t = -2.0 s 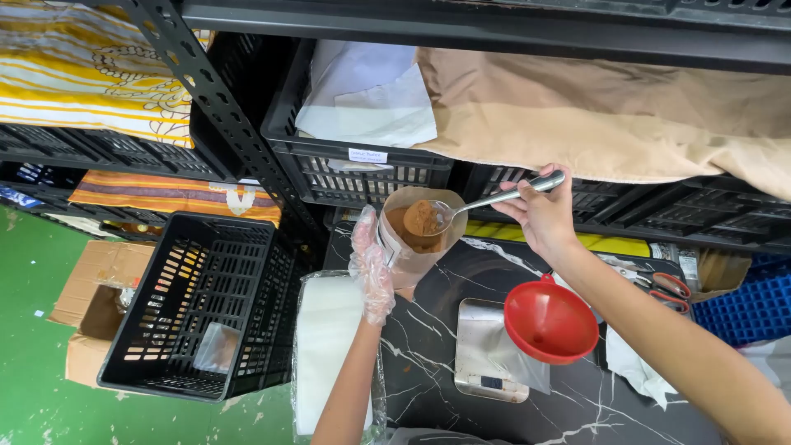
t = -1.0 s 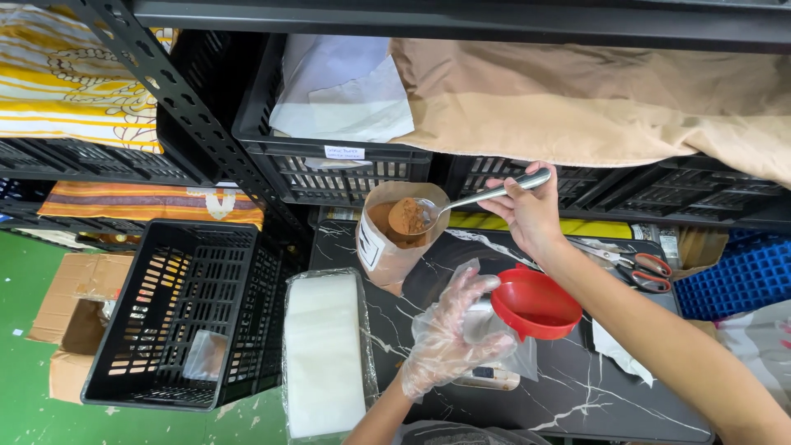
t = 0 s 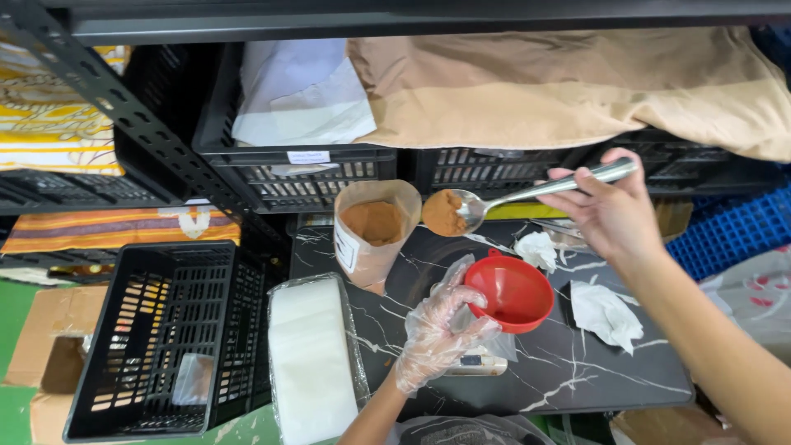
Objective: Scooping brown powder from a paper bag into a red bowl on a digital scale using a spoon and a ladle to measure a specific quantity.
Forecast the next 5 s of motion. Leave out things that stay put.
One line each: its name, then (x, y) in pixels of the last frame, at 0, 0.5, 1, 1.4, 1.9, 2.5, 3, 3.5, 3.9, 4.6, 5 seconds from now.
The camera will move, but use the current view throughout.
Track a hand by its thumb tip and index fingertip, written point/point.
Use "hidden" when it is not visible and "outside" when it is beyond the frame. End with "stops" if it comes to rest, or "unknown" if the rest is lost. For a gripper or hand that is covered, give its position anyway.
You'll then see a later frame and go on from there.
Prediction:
long metal spoon: (513, 197) (607, 266) (595, 280) (584, 285) (579, 286) (577, 304) (604, 286) (574, 300) (558, 279) (571, 265) (566, 266)
red plastic funnel: (507, 293) (509, 301) (510, 309) (513, 308) (507, 310) (511, 309) (508, 311) (506, 313) (507, 311) (514, 312) (513, 312)
left hand: (495, 324)/(483, 304) (502, 337)/(487, 317) (524, 363)/(491, 319) (533, 361)/(495, 289) (483, 310)/(517, 271) (532, 355)/(495, 279) (483, 298)/(516, 277) (485, 306)/(518, 280) (481, 297)/(529, 292) (517, 340)/(515, 282) (520, 343)/(505, 278)
right hand: (578, 177)/(604, 162) (687, 243)/(713, 223) (635, 273)/(660, 262) (621, 277)/(645, 263) (622, 277)/(643, 268) (619, 319)/(632, 317) (663, 280)/(696, 274) (587, 311)/(602, 271) (567, 263)/(586, 252) (597, 223)/(616, 218) (577, 238)/(598, 231)

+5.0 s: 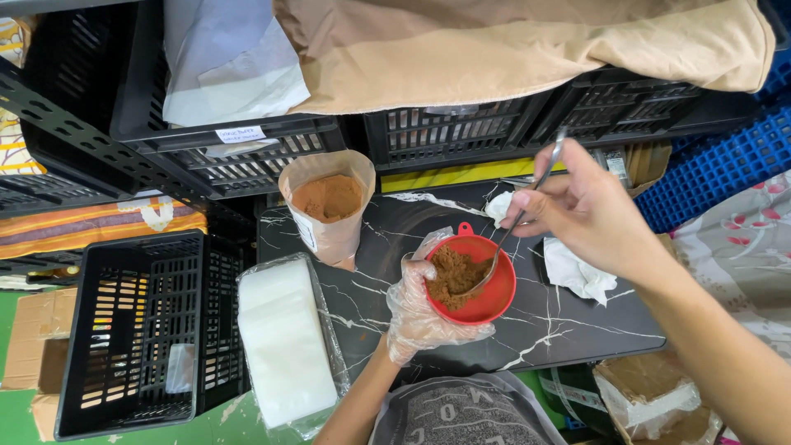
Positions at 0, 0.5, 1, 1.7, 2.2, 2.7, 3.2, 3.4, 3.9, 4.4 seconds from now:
long metal spoon: (509, 230) (503, 231) (517, 216) (502, 232) (502, 249) (492, 241) (493, 259) (486, 265) (475, 273) (517, 234)
left hand: (470, 312)/(456, 246) (483, 321)/(464, 246) (481, 327)/(460, 245) (436, 271)/(487, 254) (448, 290)/(467, 243) (487, 326)/(439, 262) (486, 325)/(435, 265) (483, 326)/(443, 262) (486, 319)/(501, 269) (490, 327)/(440, 268)
right hand: (519, 199)/(540, 189) (506, 199)/(525, 187) (538, 174)/(558, 162) (504, 208)/(523, 196) (515, 249)/(517, 238) (509, 242)/(509, 230) (510, 276)/(499, 255) (496, 268)/(505, 259) (495, 286)/(472, 265) (527, 209)/(550, 195)

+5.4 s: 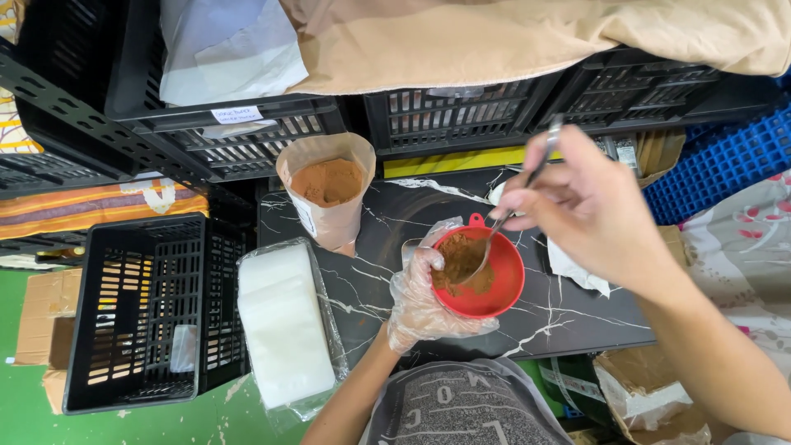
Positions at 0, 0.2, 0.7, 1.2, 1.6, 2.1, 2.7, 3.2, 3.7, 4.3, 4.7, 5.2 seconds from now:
long metal spoon: (499, 224) (517, 224) (535, 258) (520, 264) (525, 258) (560, 250) (530, 245) (527, 243) (550, 233) (547, 234) (544, 247) (535, 282)
left hand: (494, 323)/(444, 261) (490, 323)/(442, 259) (482, 319)/(428, 261) (487, 324)/(439, 263) (471, 313)/(445, 248) (480, 313)/(429, 256) (479, 315)/(431, 252) (479, 319)/(430, 252) (482, 321)/(426, 251) (469, 321)/(427, 255) (482, 320)/(435, 263) (484, 328)/(435, 264)
right hand: (521, 195)/(525, 186) (550, 205)/(547, 194) (605, 264)/(616, 269) (626, 282)/(589, 262) (606, 269)/(585, 262) (560, 281)/(547, 285) (535, 274)/(521, 281) (537, 272)/(523, 279) (543, 267)/(529, 274) (538, 267)/(523, 273) (599, 270)/(579, 251) (632, 292)/(556, 277)

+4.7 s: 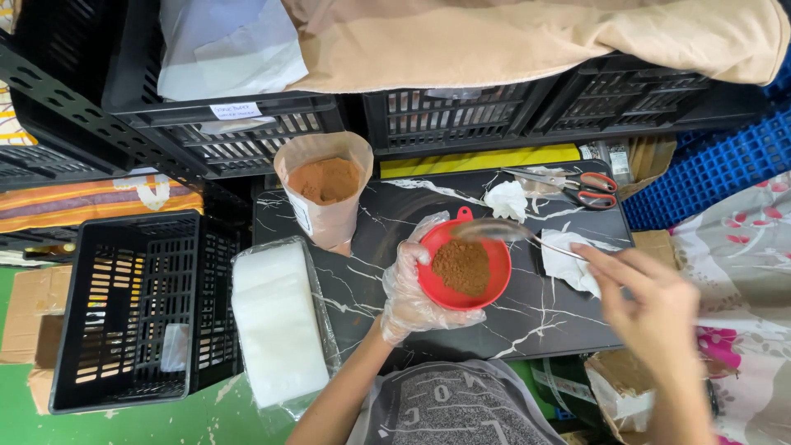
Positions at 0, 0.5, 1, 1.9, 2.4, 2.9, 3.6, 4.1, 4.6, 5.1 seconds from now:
long metal spoon: (541, 245) (534, 278) (532, 267) (543, 262) (551, 257) (541, 261) (535, 266) (541, 279) (541, 288) (526, 252)
left hand: (481, 316)/(435, 258) (482, 323)/(435, 259) (482, 320)/(435, 260) (477, 324)/(434, 257) (434, 245)/(477, 233) (434, 251)/(479, 235) (459, 301)/(458, 244) (479, 319)/(440, 256) (479, 318)/(460, 235) (477, 321)/(446, 249)
right hand: (595, 268)/(576, 249) (629, 290)/(554, 274) (633, 281)/(573, 271) (629, 282)/(586, 261) (632, 277)/(593, 254) (630, 269)/(577, 266) (610, 271)/(574, 268) (623, 288)/(575, 286) (635, 308)/(578, 293) (612, 266)/(569, 260)

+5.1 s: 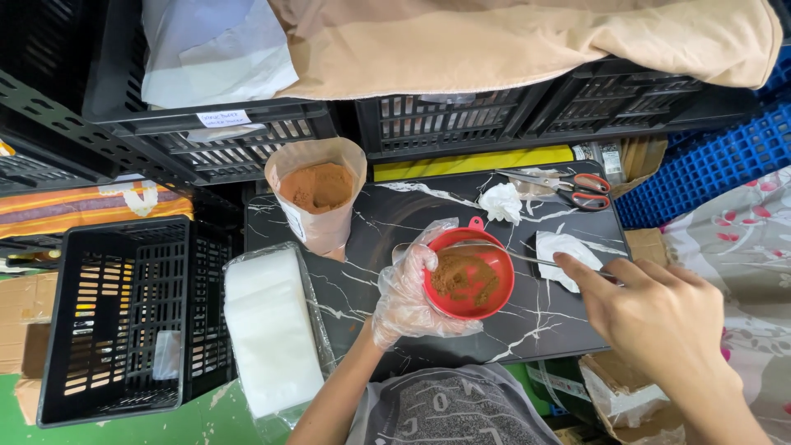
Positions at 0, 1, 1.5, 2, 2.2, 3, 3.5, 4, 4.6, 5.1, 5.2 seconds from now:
long metal spoon: (522, 257) (533, 264) (528, 256) (509, 258) (515, 254) (528, 261) (532, 284) (539, 283) (540, 281) (538, 273) (538, 259)
left hand: (473, 328)/(441, 255) (476, 320)/(457, 246) (476, 324)/(435, 261) (468, 322)/(419, 261) (470, 323)/(425, 259) (468, 324)/(435, 251) (478, 326)/(445, 244) (478, 322)/(448, 232) (454, 303)/(452, 240) (465, 310)/(449, 244) (451, 296)/(459, 241)
right hand: (608, 270)/(565, 264) (603, 283)/(571, 280) (600, 272)/(584, 267) (523, 277)/(515, 277) (532, 271)/(523, 271) (576, 280)/(559, 267) (617, 298)/(558, 292) (629, 296)/(568, 288) (619, 288)/(571, 280) (612, 285)/(577, 278) (607, 277)/(578, 268)

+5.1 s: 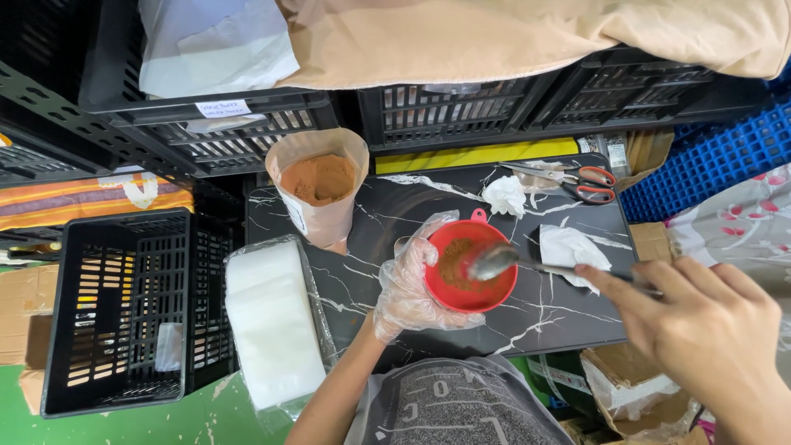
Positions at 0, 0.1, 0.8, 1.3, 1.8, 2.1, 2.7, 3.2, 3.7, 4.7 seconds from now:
long metal spoon: (544, 267) (545, 253) (536, 254) (536, 241) (525, 246) (520, 246) (519, 230) (521, 230) (522, 239) (574, 285)
red plastic funnel: (471, 266) (472, 269) (465, 264) (466, 263) (463, 258) (458, 257) (449, 258) (450, 256) (456, 255) (470, 265)
left hand: (469, 304)/(454, 237) (455, 290)/(464, 234) (476, 317)/(432, 257) (492, 318)/(438, 255) (475, 307)/(427, 245) (415, 301)/(382, 257) (398, 307)/(366, 259) (411, 308)/(377, 255) (466, 313)/(421, 240) (473, 319)/(454, 227)
right hand: (620, 279)/(584, 272) (615, 271)/(586, 262) (616, 276)/(603, 269) (546, 269)/(532, 266) (540, 270)/(525, 270) (535, 269)/(521, 269) (525, 260)/(510, 259) (527, 259)/(513, 258) (533, 261)/(520, 262) (655, 302)/(597, 283)

